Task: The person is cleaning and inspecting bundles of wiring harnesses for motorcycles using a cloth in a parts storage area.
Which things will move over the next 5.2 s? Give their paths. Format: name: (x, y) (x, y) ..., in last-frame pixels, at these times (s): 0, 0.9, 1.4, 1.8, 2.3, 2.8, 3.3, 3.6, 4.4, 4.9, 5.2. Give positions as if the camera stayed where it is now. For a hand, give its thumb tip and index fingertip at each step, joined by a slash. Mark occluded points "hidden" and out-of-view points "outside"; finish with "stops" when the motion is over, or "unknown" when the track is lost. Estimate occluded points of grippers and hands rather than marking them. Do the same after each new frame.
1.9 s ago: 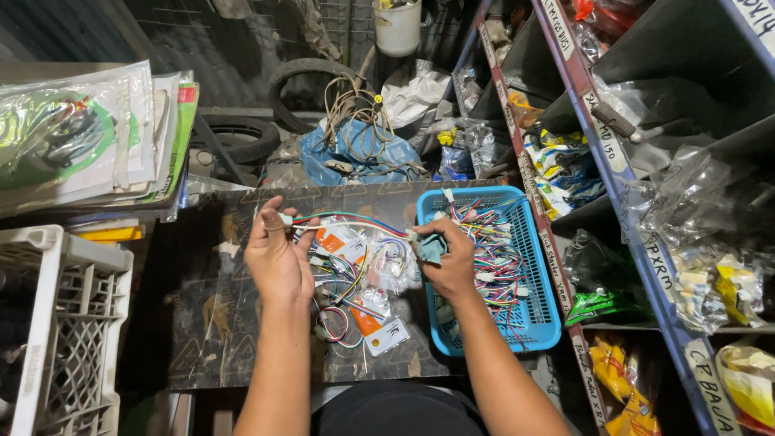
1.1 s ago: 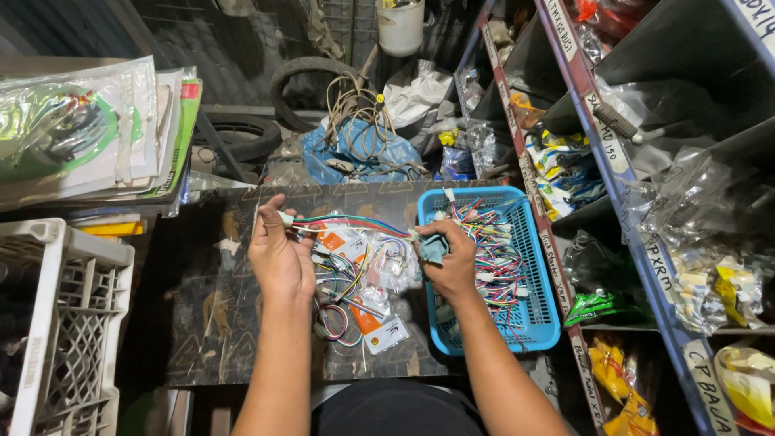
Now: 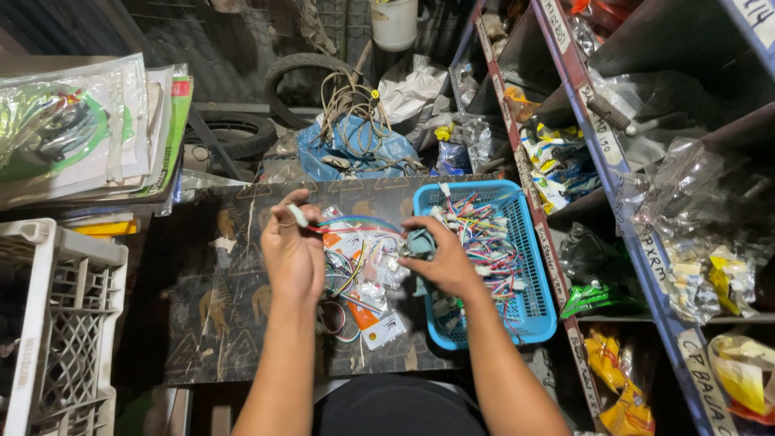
grey-green cloth: (419, 246) (477, 213) (436, 266) (441, 281) (409, 290) (345, 247) (360, 223) (381, 238) (353, 308) (461, 267) (490, 277)
red, blue and green wiring harness: (351, 225) (409, 233) (425, 247) (425, 257) (337, 287) (346, 276) (335, 265) (273, 239) (302, 260) (433, 248) (462, 251)
left hand: (270, 205)/(302, 193) (378, 213)/(380, 202) (435, 238)/(430, 237) (412, 249)/(429, 260) (245, 287)/(273, 277) (338, 266)/(347, 272) (327, 250)/(334, 270) (210, 227)/(233, 224) (265, 234)/(283, 229) (413, 245)/(420, 260) (445, 264)/(447, 275)
right hand: (401, 264)/(403, 225) (496, 200)/(490, 182) (426, 267)/(421, 245) (430, 269)/(434, 282) (401, 293)/(413, 297) (340, 254)/(348, 260) (373, 201)/(360, 225) (409, 232)/(383, 228) (333, 268)/(319, 277) (473, 240)/(463, 244) (504, 261)/(490, 259)

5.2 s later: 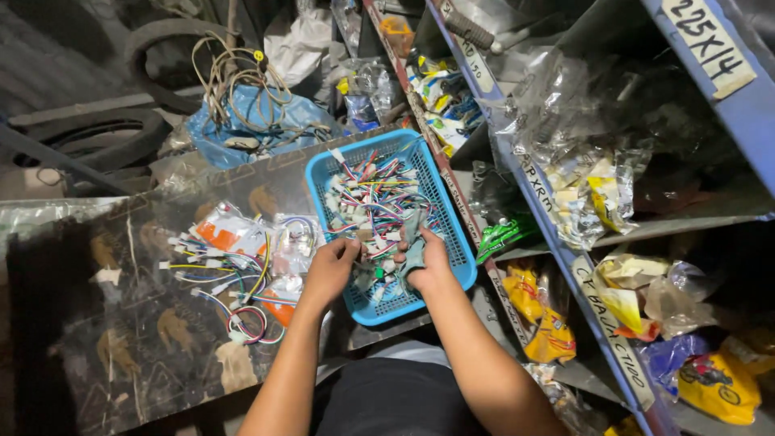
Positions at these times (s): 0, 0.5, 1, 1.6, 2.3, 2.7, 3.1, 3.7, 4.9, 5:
grey-green cloth: (412, 242) (346, 262) (263, 312) (251, 278) (274, 259) (283, 270) (265, 269) (303, 269) (282, 264) (272, 278)
yellow and black wiring harness: hidden hidden hidden (220, 273) (256, 235) (254, 239) (249, 262) (131, 297) (256, 236) (247, 227)
left hand: (357, 243)/(364, 253) (293, 278)/(305, 282) (240, 320)/(248, 317) (197, 274)/(201, 270) (251, 249)/(249, 239) (248, 235)/(246, 234) (241, 253)/(243, 252) (57, 334)/(71, 316) (219, 279)/(223, 278) (233, 271)/(240, 273)
right hand: (422, 223)/(408, 225) (343, 235)/(323, 233) (269, 308)/(261, 281) (237, 253)/(232, 253) (265, 227)/(262, 229) (252, 252)/(254, 251) (255, 269)/(256, 270) (311, 259)/(310, 259) (282, 230)/(281, 232) (268, 242)/(266, 247)

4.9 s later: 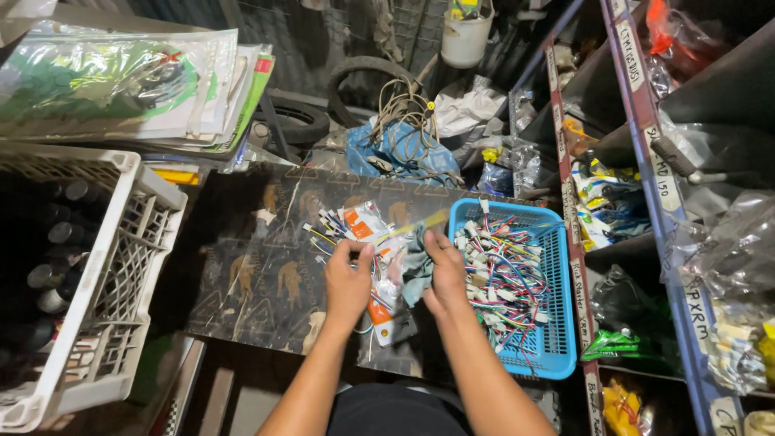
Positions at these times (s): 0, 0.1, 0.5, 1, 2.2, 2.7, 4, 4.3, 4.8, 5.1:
grey-green cloth: (415, 262) (406, 269) (417, 282) (425, 295) (399, 265) (400, 263) (482, 311) (443, 302) (380, 298) (372, 290)
yellow and black wiring harness: (406, 229) (402, 218) (424, 221) (435, 232) (346, 229) (347, 217) (510, 265) stops
left hand: (369, 249)/(369, 250) (381, 248)/(383, 252) (406, 256)/(413, 273) (426, 262)/(425, 282) (378, 238)/(377, 254) (362, 213)/(370, 221) (482, 268)/(489, 267) (434, 264)/(440, 261) (340, 284)/(342, 281) (324, 275)/(330, 274)
right hand: (430, 233)/(427, 234) (418, 237)/(412, 242) (418, 242)/(412, 243) (437, 243)/(429, 251) (386, 251)/(389, 272) (401, 232)/(394, 237) (498, 278)/(489, 282) (450, 267)/(446, 267) (375, 275)/(378, 253) (365, 269)/(374, 263)

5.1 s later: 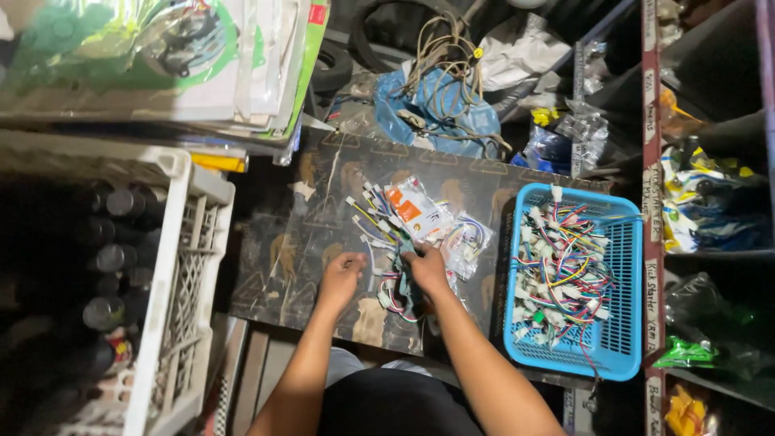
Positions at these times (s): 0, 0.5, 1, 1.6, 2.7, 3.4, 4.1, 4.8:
grey-green cloth: (408, 276) (403, 279) (470, 239) (496, 252) (498, 262) (508, 276) (506, 256) (479, 266)
red, white and blue wiring harness: (390, 246) (393, 230) (436, 245) (482, 245) (441, 233) (455, 234) (431, 214) (431, 232)
left hand: (362, 261)/(366, 259) (382, 233)/(389, 234) (434, 235)/(435, 233) (472, 250)/(473, 253) (391, 202)/(380, 198) (396, 189)/(384, 190) (393, 184)/(385, 185) (389, 189)/(375, 183)
right hand: (403, 254)/(411, 246) (403, 256)/(401, 250) (511, 237)/(503, 235) (489, 250)/(487, 257) (485, 257)/(488, 263) (509, 260)/(500, 258) (515, 243)/(502, 240) (465, 274)/(471, 294)

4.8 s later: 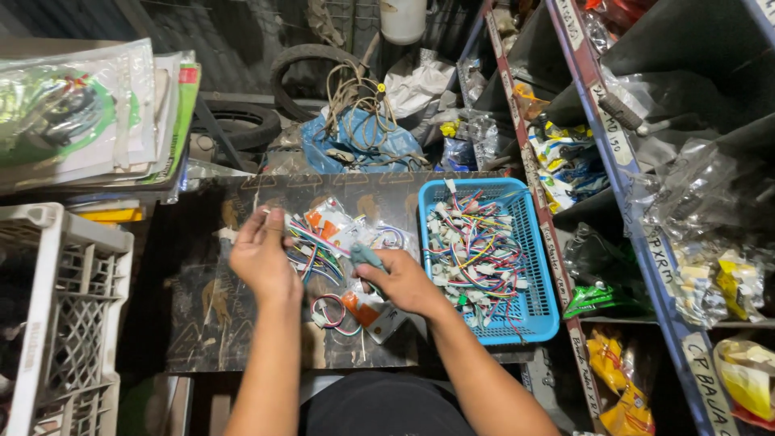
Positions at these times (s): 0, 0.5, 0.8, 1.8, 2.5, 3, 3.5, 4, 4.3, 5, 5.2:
grey-green cloth: (367, 259) (375, 236) (372, 253) (403, 249) (417, 254) (416, 259) (403, 271) (397, 274) (374, 280) (360, 244) (355, 266)
red, white and blue wiring harness: (320, 240) (355, 230) (333, 243) (350, 203) (385, 236) (389, 231) (378, 224) (391, 239) (358, 242) (335, 220) (315, 237)
left hand: (275, 212)/(263, 209) (358, 232)/(344, 216) (296, 212)/(288, 200) (344, 216)/(359, 217) (387, 250)/(385, 242) (396, 268)/(390, 258) (381, 272)/(373, 258) (386, 281)/(370, 255) (360, 282)/(338, 254) (330, 287)/(328, 258) (314, 280)/(310, 255)
right hand: (356, 269)/(366, 286) (367, 244)/(371, 259) (365, 259)/(371, 275) (408, 229)/(404, 217) (409, 239)/(412, 252) (403, 254)/(407, 247) (408, 270)/(413, 245) (387, 269)/(389, 270) (391, 255)/(366, 265) (381, 212)/(372, 219) (372, 226)/(358, 234)

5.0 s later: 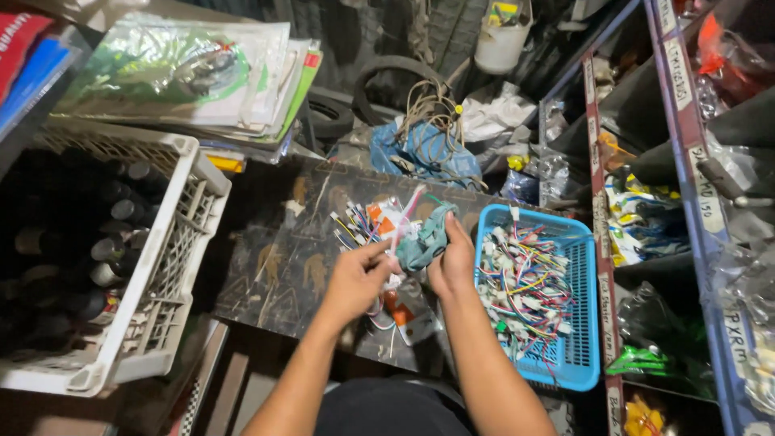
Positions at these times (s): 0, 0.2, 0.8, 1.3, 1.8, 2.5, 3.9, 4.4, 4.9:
grey-green cloth: (425, 240) (414, 260) (419, 277) (451, 285) (496, 297) (564, 325) (372, 291) (369, 289) (446, 210)
red, white and blue wiring harness: (409, 211) (387, 222) (425, 236) (430, 260) (487, 275) (565, 282) hidden hidden hidden
green and blue wiring harness: (356, 264) (356, 264) (356, 264) (356, 264) (356, 264) (356, 264) (369, 246) (369, 246) (404, 203)
left hand: (392, 269)/(396, 243) (379, 259)/(379, 237) (395, 256)/(396, 261) (424, 237)/(434, 242) (489, 271)/(485, 269) (555, 287)/(545, 311) (364, 253)/(364, 248) (372, 250)/(373, 249) (400, 208)/(412, 210)
right hand: (452, 214)/(442, 219) (439, 226)/(424, 231) (417, 248)/(408, 243) (443, 292)/(432, 271) (490, 286)/(481, 275) (587, 294)/(582, 294) (373, 265)/(384, 246) (369, 260)/(374, 249) (477, 210)/(464, 202)

